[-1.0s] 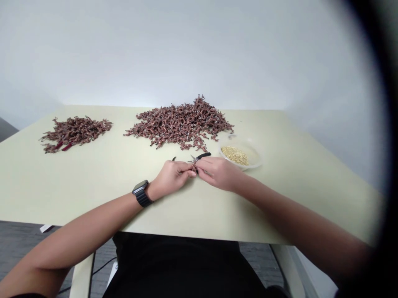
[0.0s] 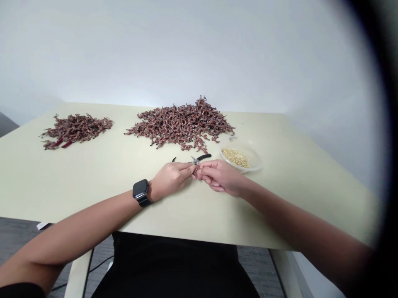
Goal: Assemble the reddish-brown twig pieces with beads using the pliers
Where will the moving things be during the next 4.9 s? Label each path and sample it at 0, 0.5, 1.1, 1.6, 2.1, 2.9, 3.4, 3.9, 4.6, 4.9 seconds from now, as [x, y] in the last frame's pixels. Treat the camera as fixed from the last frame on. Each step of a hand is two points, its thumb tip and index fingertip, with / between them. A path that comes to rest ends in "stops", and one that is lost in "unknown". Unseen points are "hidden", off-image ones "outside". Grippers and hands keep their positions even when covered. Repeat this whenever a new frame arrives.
left hand: [191, 175]/[197, 175] [196, 173]/[193, 181] [197, 176]/[190, 184] [189, 173]/[195, 174] [196, 173]/[194, 179] [195, 176]/[193, 184] [191, 173]/[197, 173] [196, 171]/[195, 176] [195, 176]/[193, 184] [194, 176]/[192, 184]
right hand: [200, 172]/[199, 178] [199, 174]/[202, 177] [198, 175]/[202, 179] [198, 172]/[199, 180] [199, 172]/[202, 176] [197, 177]/[208, 181] [199, 173]/[200, 180] [200, 170]/[203, 176] [196, 177]/[203, 178] [196, 177]/[205, 181]

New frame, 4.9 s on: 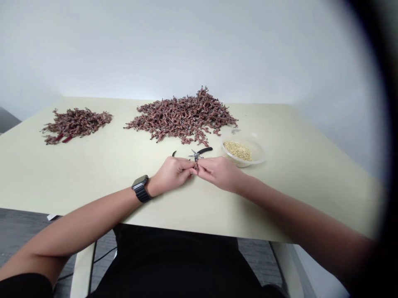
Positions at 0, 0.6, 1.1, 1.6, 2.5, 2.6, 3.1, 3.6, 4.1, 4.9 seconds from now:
reddish-brown beaded twig piece: [196, 166] [195, 165] [193, 161] [195, 160] [192, 160] [192, 160] [192, 162] [193, 163] [195, 157] [195, 162]
left hand: [195, 170]/[193, 178] [192, 168]/[198, 167] [195, 158]/[199, 161] [197, 166]/[197, 166] [191, 160]/[191, 168] [190, 161]/[189, 168] [190, 163]/[188, 170] [190, 165]/[188, 172] [193, 160]/[192, 166] [194, 159]/[185, 166]
right hand: [197, 171]/[206, 175] [199, 166]/[204, 174] [196, 158]/[193, 157] [193, 168]/[191, 171] [193, 165]/[190, 170] [193, 165]/[189, 170] [195, 165]/[190, 172] [194, 165]/[196, 176] [193, 165]/[188, 163] [192, 167]/[189, 151]

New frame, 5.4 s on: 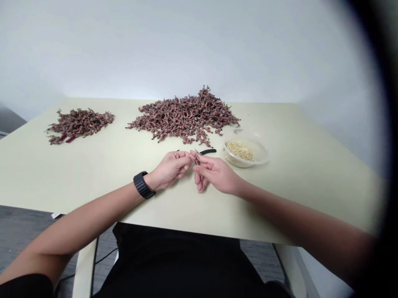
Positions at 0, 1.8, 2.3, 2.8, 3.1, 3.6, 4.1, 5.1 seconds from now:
right hand: [193, 168]/[187, 156] [195, 164]/[192, 154] [195, 162]/[190, 153] [195, 162]/[190, 156] [193, 162]/[193, 159] [188, 165]/[191, 162] [191, 161]/[190, 156] [191, 166]/[191, 170]

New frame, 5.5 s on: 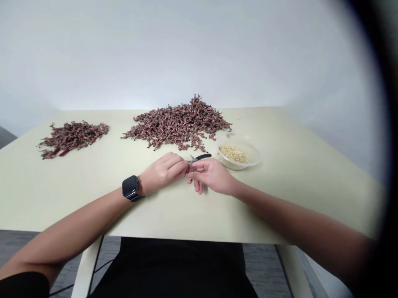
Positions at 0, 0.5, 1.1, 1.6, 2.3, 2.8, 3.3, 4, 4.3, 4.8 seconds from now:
right hand: [186, 175]/[190, 181] [194, 169]/[191, 173] [194, 170]/[190, 173] [194, 171]/[189, 176] [193, 171]/[188, 171] [192, 171]/[183, 161] [194, 170]/[184, 164] unknown

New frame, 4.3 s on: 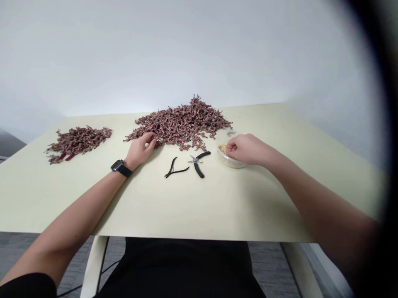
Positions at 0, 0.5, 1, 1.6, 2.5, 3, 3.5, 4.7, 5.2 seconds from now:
reddish-brown beaded twig piece: [155, 143] [154, 143] [154, 142] [156, 142] [176, 151] [177, 151] [167, 147] [171, 150] [170, 150]
left hand: [156, 140]/[158, 135] [155, 138]/[156, 134] [155, 138]/[156, 135] [155, 137]/[156, 132] [181, 154]/[180, 159] [181, 154]/[179, 159] [169, 143]/[169, 149] [174, 151]/[176, 156] [175, 152]/[177, 157]
right hand: [231, 153]/[231, 157] [229, 148]/[228, 152] [231, 146]/[226, 148] [230, 143]/[223, 142] [215, 143]/[212, 143] [200, 169]/[194, 169] [171, 203]/[158, 203] unknown

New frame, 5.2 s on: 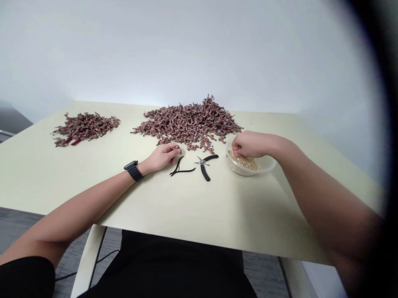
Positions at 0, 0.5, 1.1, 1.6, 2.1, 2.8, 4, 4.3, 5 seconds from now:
reddish-brown beaded twig piece: [177, 148] [178, 150] [177, 148] [177, 152] [176, 156] [179, 160] [177, 151] [179, 151] [180, 149]
small gold pin: hidden hidden [227, 136] [186, 151] stops
left hand: [181, 150]/[182, 155] [181, 150]/[182, 155] [182, 152]/[177, 160] [182, 150]/[169, 159] [185, 157]/[186, 155] [183, 159]/[184, 159] [184, 152]/[182, 157] [183, 154]/[181, 154] [179, 154]/[173, 157]
right hand: [244, 154]/[243, 157] [240, 153]/[246, 150] [234, 140]/[237, 142] [187, 152]/[190, 155] [188, 156]/[190, 157] stops

